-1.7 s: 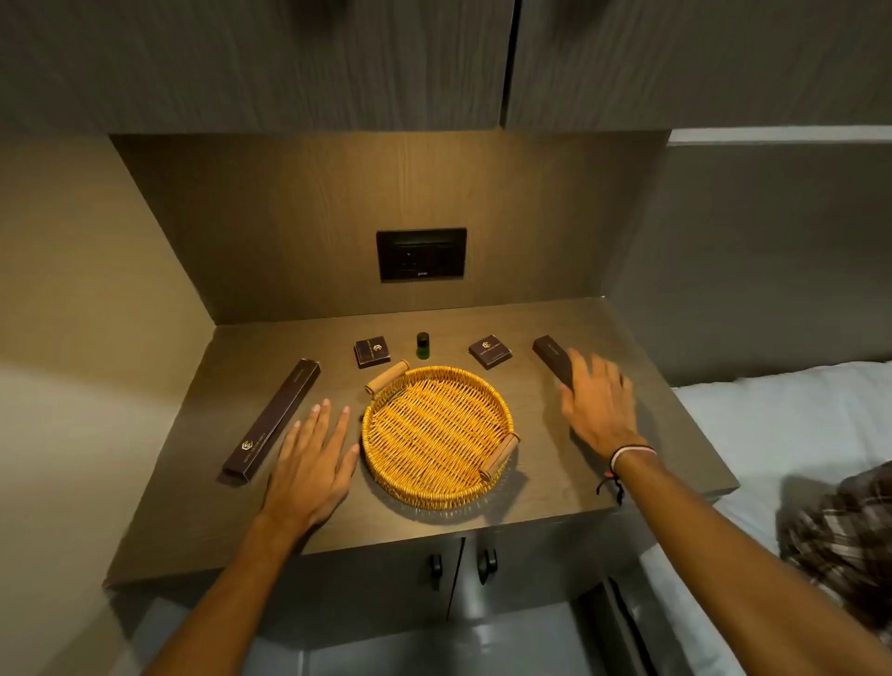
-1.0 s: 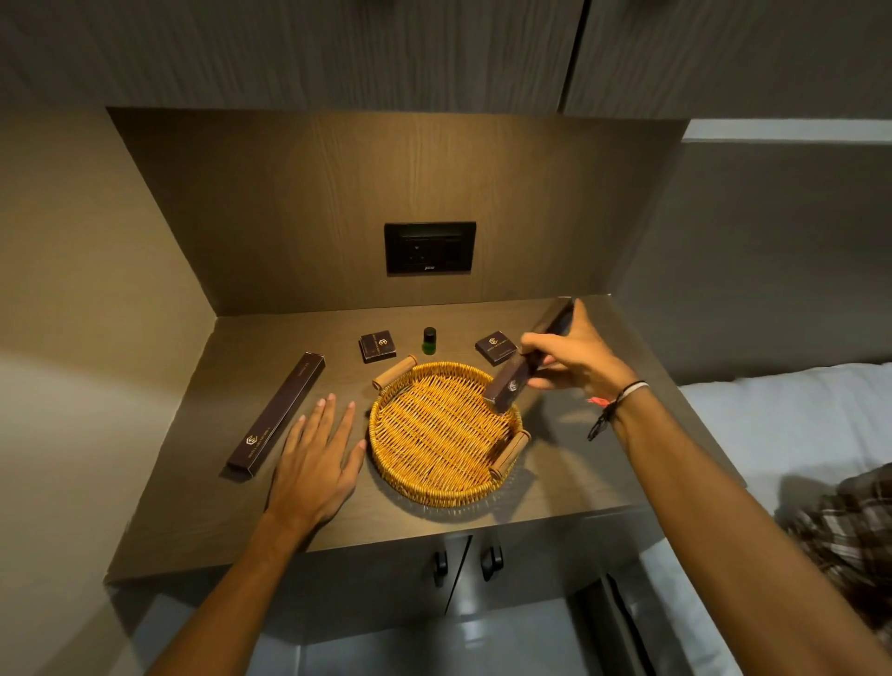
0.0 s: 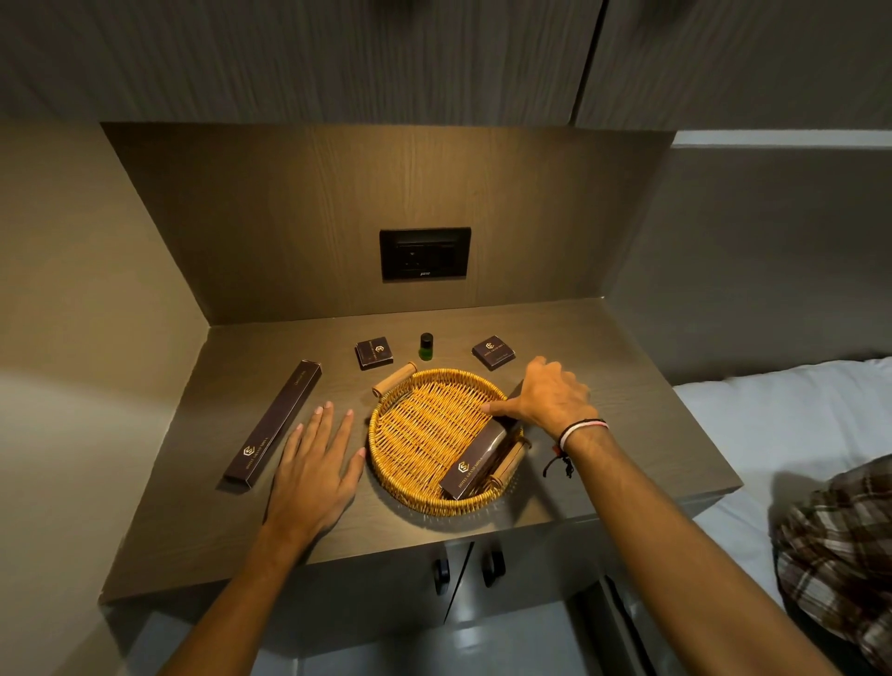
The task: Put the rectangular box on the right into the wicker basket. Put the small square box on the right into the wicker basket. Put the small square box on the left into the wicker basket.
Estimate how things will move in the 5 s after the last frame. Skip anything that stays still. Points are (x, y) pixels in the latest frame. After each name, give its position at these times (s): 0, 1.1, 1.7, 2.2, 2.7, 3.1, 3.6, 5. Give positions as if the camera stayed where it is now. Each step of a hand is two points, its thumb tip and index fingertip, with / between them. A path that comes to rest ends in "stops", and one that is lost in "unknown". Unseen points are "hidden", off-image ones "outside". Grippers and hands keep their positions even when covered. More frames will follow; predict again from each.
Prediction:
small square brown box: (492, 351) (471, 330) (417, 466) stops
small square brown box: (374, 353) (374, 353) (374, 353) (374, 353) (373, 353) (368, 359) (372, 320) (436, 436)
right hand: (480, 409)/(528, 378) (465, 350)/(476, 318) (427, 452)/(424, 425) (468, 441)/(468, 424) (392, 353)/(381, 336) (385, 376)/(371, 351) (382, 340)/(373, 297) (557, 363)/(548, 346)

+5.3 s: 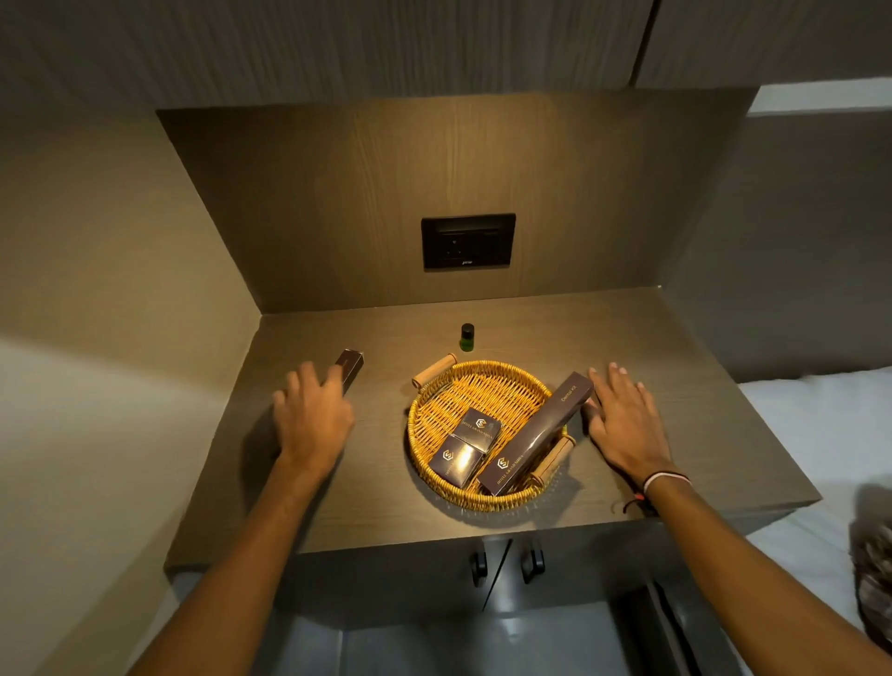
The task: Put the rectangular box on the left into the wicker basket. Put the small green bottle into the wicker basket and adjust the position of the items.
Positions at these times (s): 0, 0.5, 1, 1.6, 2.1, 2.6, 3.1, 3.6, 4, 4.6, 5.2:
long brown rectangular box: (322, 401) (397, 334) (487, 370) (470, 379) stops
small green bottle: (467, 336) (467, 336) (467, 336) (467, 336) (467, 336) (480, 328) (501, 317) (501, 343) (500, 384) stops
left hand: (341, 401)/(331, 375) (408, 352)/(405, 313) (486, 387)/(483, 362) (384, 378)/(377, 361) (377, 427)/(365, 393) (377, 428)/(366, 395) (377, 429)/(365, 395) (376, 429)/(365, 396) (376, 402)/(376, 396) (441, 375)/(439, 361) (413, 413)/(400, 409)
right hand: (591, 403)/(596, 370) (589, 400)/(597, 366) (588, 398)/(596, 365) (589, 398)/(596, 368) (556, 311)/(558, 316) (467, 338)/(466, 326) (496, 341)/(503, 318) (501, 395)/(505, 364) (523, 356)/(561, 358) (533, 453)/(556, 429) (529, 393)/(538, 372)

